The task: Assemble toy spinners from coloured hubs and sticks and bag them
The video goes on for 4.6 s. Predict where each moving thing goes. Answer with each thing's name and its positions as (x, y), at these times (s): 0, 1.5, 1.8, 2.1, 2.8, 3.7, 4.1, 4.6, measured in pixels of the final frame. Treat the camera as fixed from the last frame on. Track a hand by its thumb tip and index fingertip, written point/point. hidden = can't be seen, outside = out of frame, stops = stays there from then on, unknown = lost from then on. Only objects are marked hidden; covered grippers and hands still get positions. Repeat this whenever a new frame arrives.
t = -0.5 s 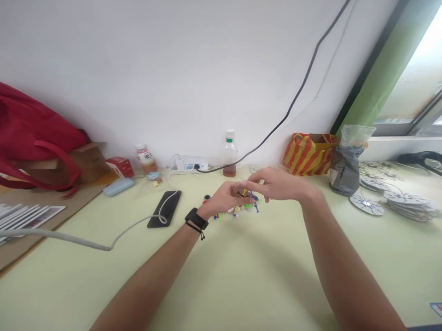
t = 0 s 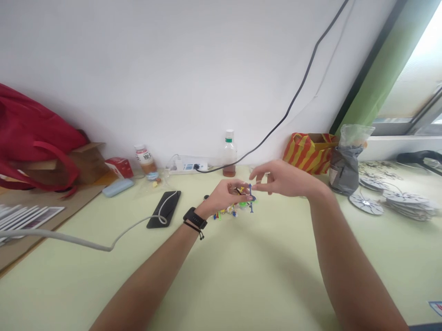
clear plastic bag of toy spinners: (234, 205) (233, 238) (232, 242) (232, 240) (233, 238) (231, 242) (232, 243) (232, 235)
left hand: (255, 201)/(252, 191) (232, 211)/(233, 210) (227, 210)/(227, 207) (224, 208)/(227, 209) (227, 212)/(226, 207) (231, 213)/(228, 205) (235, 217)/(234, 215) (227, 214)/(228, 209)
right hand: (252, 187)/(253, 185) (244, 212)/(240, 211) (245, 212)/(239, 208) (248, 210)/(241, 213) (245, 210)/(245, 209) (239, 215)/(240, 222) (238, 218)/(237, 219) (246, 212)/(245, 208)

